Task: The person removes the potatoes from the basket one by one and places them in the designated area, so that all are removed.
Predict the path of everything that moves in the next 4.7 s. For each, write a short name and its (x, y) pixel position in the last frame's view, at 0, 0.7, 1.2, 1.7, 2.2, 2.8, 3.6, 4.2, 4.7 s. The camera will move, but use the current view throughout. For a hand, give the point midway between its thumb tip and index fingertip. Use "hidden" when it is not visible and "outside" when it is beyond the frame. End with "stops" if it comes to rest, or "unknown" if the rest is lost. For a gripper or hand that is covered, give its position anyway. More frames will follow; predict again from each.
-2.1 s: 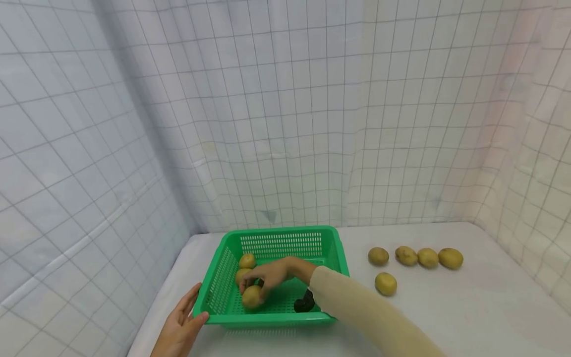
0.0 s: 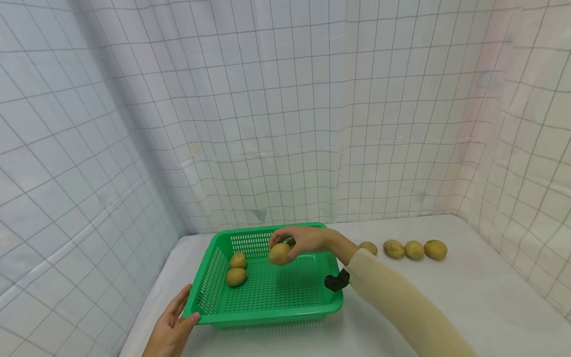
yellow potato: (280, 254) (299, 249) (315, 245) (334, 245) (350, 243) (376, 251) (396, 262) (402, 275) (404, 276)
right hand: (270, 256) (287, 251) (303, 246) (323, 247) (340, 246) (365, 252) (383, 261) (391, 274) (391, 274)

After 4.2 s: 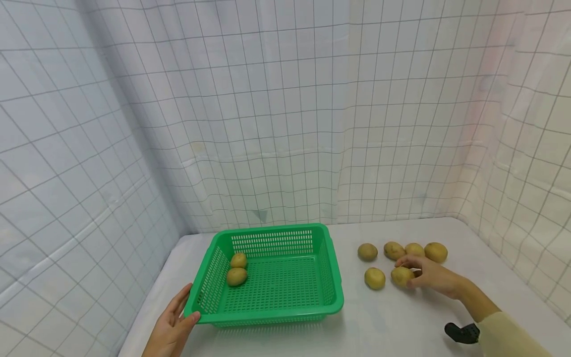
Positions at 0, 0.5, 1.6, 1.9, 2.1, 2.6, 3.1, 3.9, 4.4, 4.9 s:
right hand: (392, 276) (392, 276) (389, 260) (383, 256) (375, 253) (363, 254) (349, 252) (329, 249) (313, 246) (295, 249)

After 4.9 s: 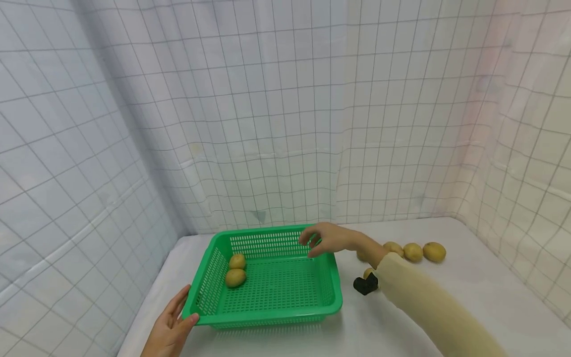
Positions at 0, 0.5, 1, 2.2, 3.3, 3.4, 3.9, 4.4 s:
yellow potato: (236, 278) (236, 278) (236, 278) (236, 278) (239, 285) (239, 285) (239, 275) (243, 263)
right hand: (294, 250) (275, 250) (259, 257) (225, 268) (227, 287) (227, 287) (226, 278) (228, 265)

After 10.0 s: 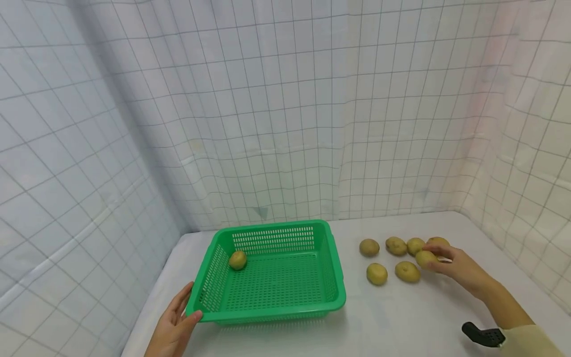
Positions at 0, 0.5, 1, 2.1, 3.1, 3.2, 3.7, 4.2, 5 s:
yellow potato: (426, 260) (431, 270) stops
right hand: (413, 256) (416, 265) (420, 264) (410, 250) (380, 244) (377, 244) (359, 241) (333, 235) (294, 230)

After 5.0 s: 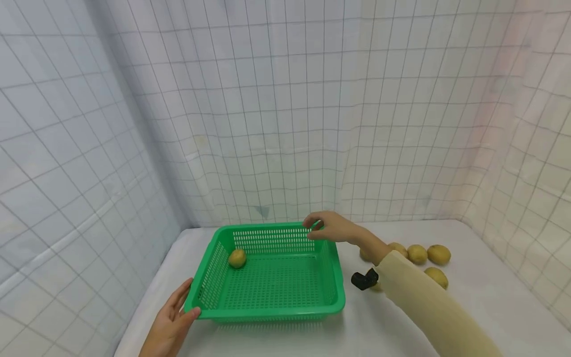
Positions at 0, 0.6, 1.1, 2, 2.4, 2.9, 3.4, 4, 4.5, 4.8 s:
yellow potato: (237, 259) (237, 259) (237, 259) (237, 259) (236, 260) (241, 264) (241, 254) (245, 247) (249, 241) (256, 238)
right hand: (296, 231) (268, 233) (247, 241) (227, 250) (226, 259) (230, 264) (230, 256) (233, 250) (237, 243) (244, 239)

